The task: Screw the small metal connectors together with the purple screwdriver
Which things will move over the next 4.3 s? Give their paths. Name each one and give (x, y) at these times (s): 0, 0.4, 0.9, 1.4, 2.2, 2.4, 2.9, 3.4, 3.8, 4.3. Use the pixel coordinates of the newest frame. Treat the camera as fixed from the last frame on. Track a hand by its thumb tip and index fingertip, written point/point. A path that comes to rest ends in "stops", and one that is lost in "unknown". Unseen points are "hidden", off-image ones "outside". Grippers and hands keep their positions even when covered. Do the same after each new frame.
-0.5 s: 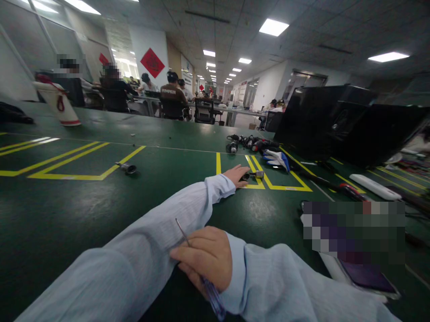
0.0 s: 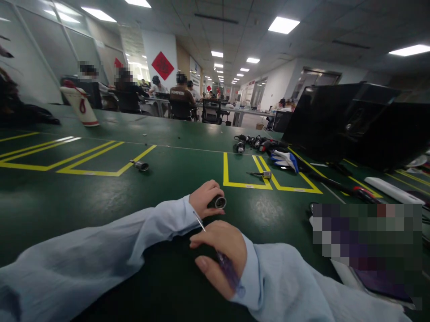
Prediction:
purple screwdriver: (220, 257) (220, 237) (214, 242) (214, 242) (213, 242) (216, 238) (226, 231) (225, 230) (227, 231) (218, 228)
small metal connector: (218, 202) (182, 223) (182, 225) (183, 225) (184, 226) (186, 221) (180, 201) (186, 208) (187, 209) (187, 205)
left hand: (224, 213)/(223, 198) (194, 228)/(188, 224) (193, 228)/(186, 227) (191, 229)/(187, 229) (193, 230)/(190, 224) (193, 226)/(192, 217) (187, 213)/(192, 213) (189, 212)/(196, 211) (182, 209)/(195, 206) (192, 215)/(195, 196)
right hand: (199, 265)/(189, 244) (206, 233)/(204, 231) (198, 239)/(195, 240) (195, 240)/(192, 240) (197, 242)/(193, 244) (202, 236)/(199, 238) (211, 233)/(207, 232) (211, 233)/(207, 233) (213, 232)/(209, 232) (204, 225)/(203, 225)

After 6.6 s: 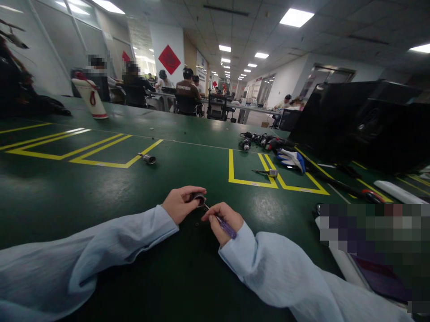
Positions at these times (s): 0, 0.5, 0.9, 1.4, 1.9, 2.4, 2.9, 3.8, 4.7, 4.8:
purple screwdriver: (222, 222) (222, 221) (222, 221) (225, 221) (232, 215) (229, 212) (222, 213) (218, 217) (233, 213) (232, 209)
small metal connector: (199, 199) (200, 200) (200, 200) (200, 201) (196, 195) (196, 194) (197, 195) (197, 199) (194, 191) (194, 191)
left hand: (204, 201)/(206, 192) (204, 203)/(206, 192) (204, 202)/(206, 192) (204, 202)/(206, 194) (201, 198)/(202, 187) (199, 199)/(199, 187) (201, 199)/(202, 189) (200, 198)/(203, 191) (196, 196)/(196, 182) (197, 196)/(194, 183)
right hand: (212, 217)/(206, 217) (211, 217)/(205, 217) (212, 217)/(206, 217) (213, 217)/(208, 218) (218, 214)/(215, 215) (216, 212)/(214, 213) (210, 208)/(205, 212) (208, 213)/(201, 214) (217, 223)/(214, 224) (217, 221)/(215, 223)

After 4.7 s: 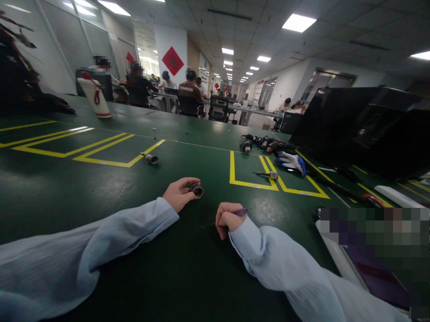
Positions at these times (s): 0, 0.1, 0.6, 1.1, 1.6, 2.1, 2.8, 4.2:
purple screwdriver: (236, 213) (235, 209) (228, 212) (222, 214) (219, 218) (219, 218) (224, 217) hidden
small metal connector: (197, 191) (197, 191) (197, 190) (202, 196) (199, 197) (200, 197) (192, 192) (153, 157)
left hand: (199, 196)/(199, 182) (200, 196)/(198, 183) (199, 194)/(199, 183) (202, 198)/(204, 188) (200, 197)/(203, 192) (202, 197)/(204, 192) (193, 193)/(195, 187) (160, 160)/(156, 154)
right hand: (221, 222)/(218, 223) (220, 221)/(219, 222) (215, 211)/(213, 211) (210, 209)/(204, 211) (209, 211)/(203, 214) (209, 212)/(202, 215) (214, 214)/(210, 213) (258, 175)/(263, 171)

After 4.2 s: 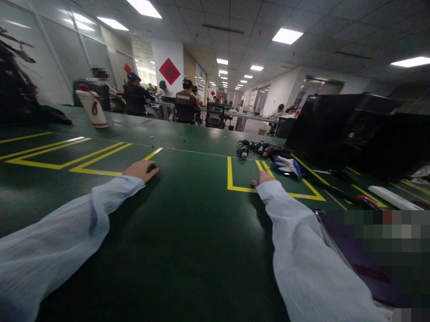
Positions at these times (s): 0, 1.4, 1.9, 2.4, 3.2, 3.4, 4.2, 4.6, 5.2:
small metal connector: hidden (197, 207) (200, 211) (199, 216) stops
left hand: (159, 170)/(154, 163) (205, 211)/(202, 205) (211, 216)/(205, 215) (209, 219)/(204, 220) (210, 221)/(204, 222) (208, 220)/(204, 220) (208, 219)/(203, 222) (209, 219)/(205, 218) (208, 217)/(204, 218)
right hand: (254, 181)/(259, 177) (229, 204)/(222, 218) (218, 218)/(219, 219) (215, 216)/(214, 220) (219, 215)/(220, 217) (215, 219)/(213, 223) (217, 217)/(218, 219) (215, 218)/(215, 220) (219, 214)/(220, 216)

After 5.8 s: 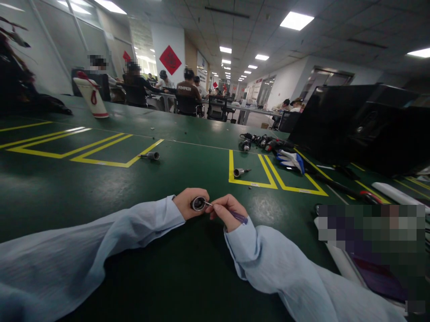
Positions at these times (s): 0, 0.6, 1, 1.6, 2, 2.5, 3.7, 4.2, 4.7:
purple screwdriver: (230, 213) (228, 215) (229, 215) (232, 215) (232, 213) (232, 214) (235, 216) (219, 212) (232, 198)
small metal connector: (198, 203) (198, 204) (199, 208) (198, 206) (198, 210) (197, 210) (192, 193) (203, 204) (218, 183)
left hand: (209, 209)/(204, 209) (209, 209)/(204, 209) (209, 211)/(204, 214) (208, 212)/(204, 211) (209, 214)/(204, 215) (209, 217)/(203, 216) (200, 194)/(200, 199) (205, 197)/(211, 197) (203, 186)/(208, 175)
right hand: (214, 204)/(214, 208) (213, 207)/(211, 211) (213, 203)/(212, 217) (217, 202)/(215, 217) (215, 202)/(215, 214) (216, 203)/(215, 216) (223, 206)/(218, 217) (203, 214)/(210, 206) (222, 192)/(224, 194)

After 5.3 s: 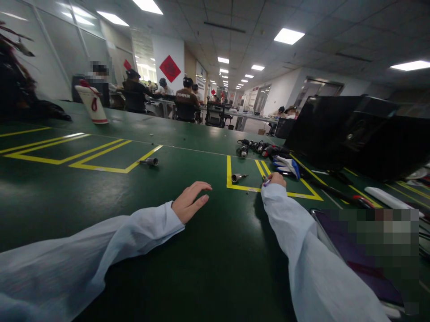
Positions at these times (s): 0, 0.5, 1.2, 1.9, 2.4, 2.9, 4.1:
purple screwdriver: (266, 181) (267, 180) (216, 207) (229, 200) (225, 206) (228, 203) (226, 201)
small metal connector: (152, 162) (152, 162) (153, 162) (194, 195) (201, 201) stops
left hand: (207, 196)/(212, 191) (207, 198)/(210, 190) (157, 165)/(155, 159) (204, 204)/(198, 199) (209, 206)/(204, 205) (208, 203)/(204, 204) (207, 203)/(202, 204)
right hand: (267, 181)/(267, 179) (264, 177)/(269, 173) (201, 206)/(202, 209) (220, 198)/(219, 197) (213, 204)/(212, 206) (215, 201)/(213, 204) (214, 199)/(213, 202)

